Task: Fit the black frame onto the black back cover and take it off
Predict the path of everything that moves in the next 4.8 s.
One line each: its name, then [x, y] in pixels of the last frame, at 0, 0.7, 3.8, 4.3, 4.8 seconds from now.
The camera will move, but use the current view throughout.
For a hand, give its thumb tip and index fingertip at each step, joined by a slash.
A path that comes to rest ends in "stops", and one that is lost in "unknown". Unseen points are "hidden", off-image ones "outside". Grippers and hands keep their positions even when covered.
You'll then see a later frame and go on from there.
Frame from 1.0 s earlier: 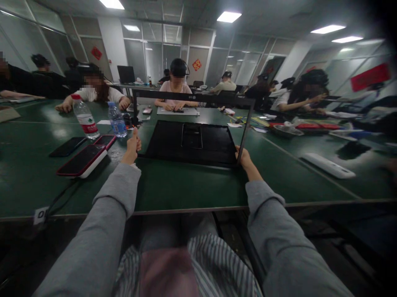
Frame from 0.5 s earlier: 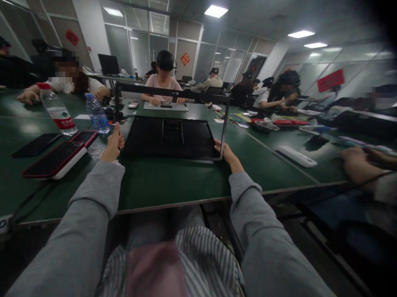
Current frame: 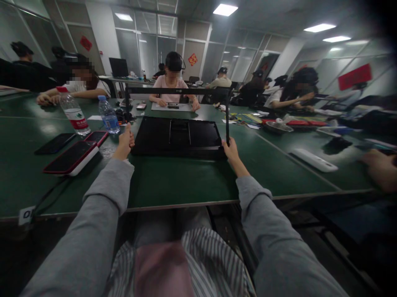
black rectangular bezel frame: [178, 122] [182, 136] hidden [202, 115] [180, 124]
left hand: [134, 120]/[132, 132] [137, 137]/[137, 135] [128, 141]/[128, 141] [122, 132]/[125, 134] [125, 123]/[129, 136]
right hand: [222, 137]/[224, 136] [222, 150]/[221, 145] unknown

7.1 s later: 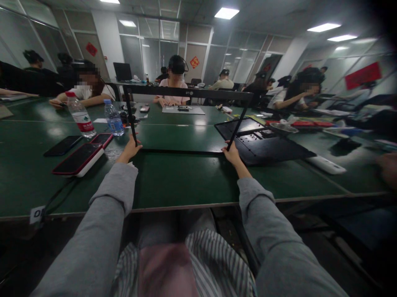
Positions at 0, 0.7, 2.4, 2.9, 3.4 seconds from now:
black monitor back cover: [259, 141] [259, 141] [259, 141] [259, 141] [249, 138]
right hand: [221, 149]/[225, 143] [221, 147]/[224, 142] [234, 133]/[221, 140] [266, 145]/[280, 136] [239, 142]/[246, 131]

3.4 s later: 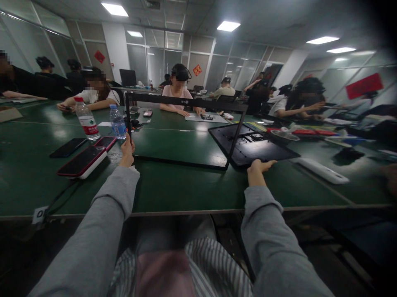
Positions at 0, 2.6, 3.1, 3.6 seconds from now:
black rectangular bezel frame: [182, 133] [188, 145] stops
black monitor back cover: [249, 145] [188, 146] stops
left hand: [128, 130]/[131, 143] [146, 146]/[145, 146] [146, 147]/[144, 147] [146, 148]/[146, 150]
right hand: [240, 149]/[247, 138] [225, 147]/[226, 147] unknown

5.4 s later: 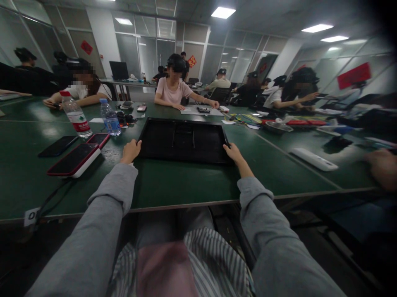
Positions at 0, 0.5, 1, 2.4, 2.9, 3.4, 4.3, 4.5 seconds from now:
black rectangular bezel frame: [183, 139] [183, 140] [187, 140] [261, 124] [208, 117] [186, 123] [180, 120] [181, 119]
black monitor back cover: [183, 140] [183, 140] [187, 140] [257, 140] stops
left hand: [140, 141]/[137, 145] [139, 140]/[137, 144] [136, 139]/[134, 139] [136, 140]/[135, 141] [133, 136]/[130, 134] [133, 133]/[134, 133] [138, 144]/[134, 134] [138, 144]/[133, 134]
right hand: [222, 144]/[224, 142] [221, 143]/[222, 140] [223, 142]/[225, 138] [239, 138]/[246, 128] [229, 133]/[237, 123] unknown

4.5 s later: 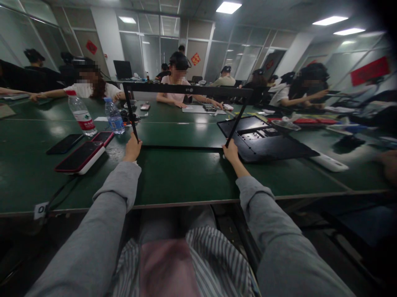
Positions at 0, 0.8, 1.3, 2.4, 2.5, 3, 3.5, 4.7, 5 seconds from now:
black rectangular bezel frame: [184, 118] [184, 120] [184, 116] [181, 141] stops
left hand: [141, 142]/[136, 133] [142, 142]/[133, 132] [138, 135]/[133, 131] [144, 142]/[143, 142] [144, 142]/[143, 142] [141, 144]/[140, 144] stops

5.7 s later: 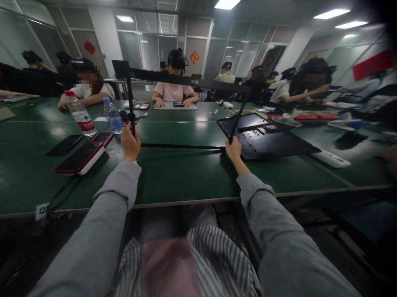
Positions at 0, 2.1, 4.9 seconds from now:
black rectangular bezel frame: [183, 114] [178, 129] [181, 96]
black monitor back cover: [262, 137] [262, 137] [186, 137]
left hand: [136, 131]/[132, 124] [136, 136]/[138, 138] [147, 131]/[144, 131]
right hand: [228, 141]/[230, 138] [221, 141]/[224, 138] [217, 146]/[217, 137]

